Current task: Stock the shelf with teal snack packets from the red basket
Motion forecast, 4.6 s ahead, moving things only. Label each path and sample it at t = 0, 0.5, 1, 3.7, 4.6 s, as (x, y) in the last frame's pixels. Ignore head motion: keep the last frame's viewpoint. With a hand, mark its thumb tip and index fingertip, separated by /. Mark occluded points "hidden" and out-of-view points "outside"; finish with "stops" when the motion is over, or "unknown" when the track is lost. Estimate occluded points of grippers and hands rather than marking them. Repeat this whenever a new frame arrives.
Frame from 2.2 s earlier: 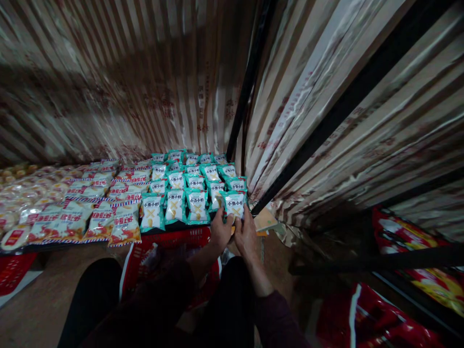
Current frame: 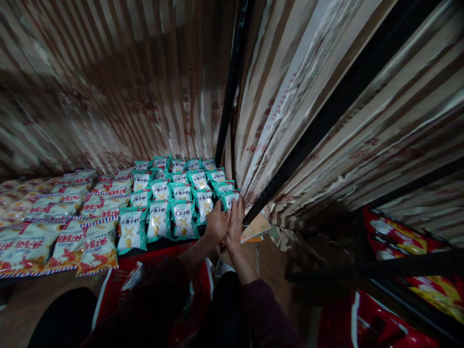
teal snack packet: (231, 202) (228, 197) (228, 198) (220, 209) (220, 209)
teal snack packet: hidden hidden hidden (165, 286) (158, 299)
right hand: (229, 212)/(234, 198) (227, 208)/(232, 196) (225, 212)/(234, 200) (162, 286)/(174, 263) (159, 293)/(165, 279)

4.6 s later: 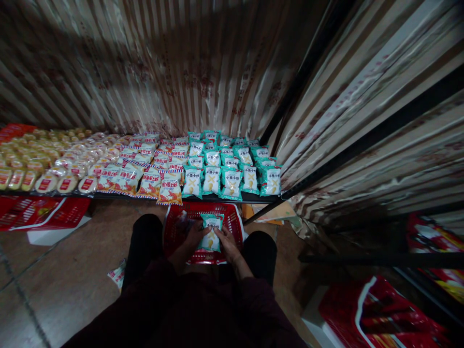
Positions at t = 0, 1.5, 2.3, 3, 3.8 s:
teal snack packet: (211, 233) (220, 225) (213, 217) (209, 225) (216, 227)
left hand: (214, 227)/(211, 226) (209, 219)/(209, 213) (221, 225)/(215, 219) (213, 227)/(215, 222) (209, 225)/(209, 224)
right hand: (214, 229)/(213, 224) (224, 225)/(221, 219) (224, 226)/(221, 218) (219, 231)/(215, 225) (217, 236)/(221, 222)

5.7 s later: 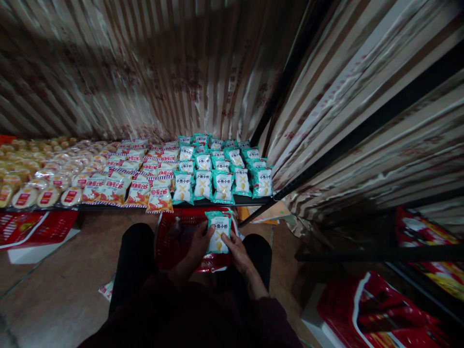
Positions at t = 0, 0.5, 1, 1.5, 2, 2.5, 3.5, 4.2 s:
teal snack packet: (218, 232) (225, 223) (245, 212) (252, 197) (249, 194) (248, 193) (248, 189) (246, 185)
teal snack packet: (241, 181) (241, 181) (241, 181) (241, 181) (241, 176) (241, 175) (243, 168) (243, 168)
left hand: (216, 226)/(215, 225) (222, 220)/(222, 218) (238, 212)/(236, 205) (243, 210)/(239, 195) (243, 211)/(240, 194) (243, 212)/(243, 195) (231, 178)/(237, 174) (239, 163)/(239, 163)
right hand: (223, 235)/(219, 230) (231, 233)/(229, 223) (246, 223)/(247, 214) (254, 205)/(253, 199) (252, 201)/(257, 196) (252, 201)/(258, 195) (240, 197)/(253, 187) (239, 194)/(251, 185)

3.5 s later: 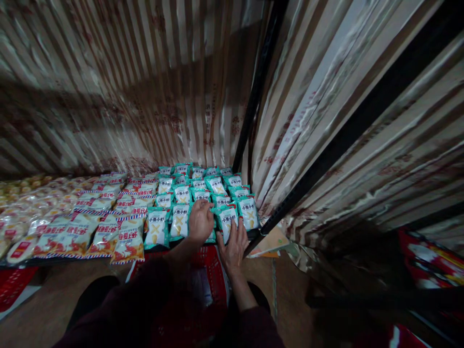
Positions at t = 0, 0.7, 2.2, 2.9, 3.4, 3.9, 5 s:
teal snack packet: (228, 222) (227, 219) (225, 216) (231, 216) (228, 212) (225, 211) (228, 215)
left hand: (207, 212)/(214, 206) (218, 193)/(218, 192) (217, 173)/(218, 173) (229, 240)/(226, 228) (231, 222)/(229, 209) (235, 232)/(238, 215) (223, 235)/(224, 215)
right hand: (220, 233)/(233, 220) (220, 229)/(231, 217) (220, 224)/(230, 213) (227, 226)/(240, 215) (228, 224)/(235, 211) (227, 224)/(230, 210) (240, 216)/(242, 201)

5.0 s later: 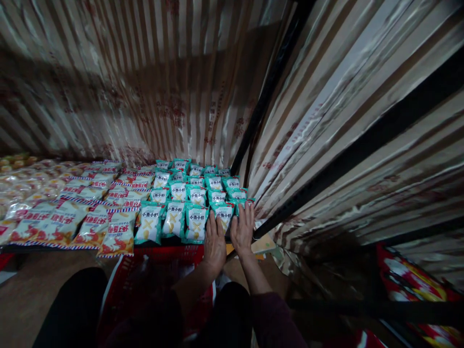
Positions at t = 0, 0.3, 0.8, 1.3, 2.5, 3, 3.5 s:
clear plastic wrapper: hidden hidden (183, 296) (183, 296) (183, 296) (169, 281) (171, 283)
left hand: (216, 235)/(219, 216) (216, 235)/(223, 218) (204, 243)/(209, 225) (204, 237)/(210, 220) (205, 244)/(208, 225) (158, 296)/(159, 285) unknown
right hand: (235, 218)/(238, 204) (225, 219)/(227, 205) (222, 220)/(226, 206) (218, 219)/(221, 205) (215, 229)/(223, 214) (168, 304)/(164, 293) (191, 262)/(189, 252)

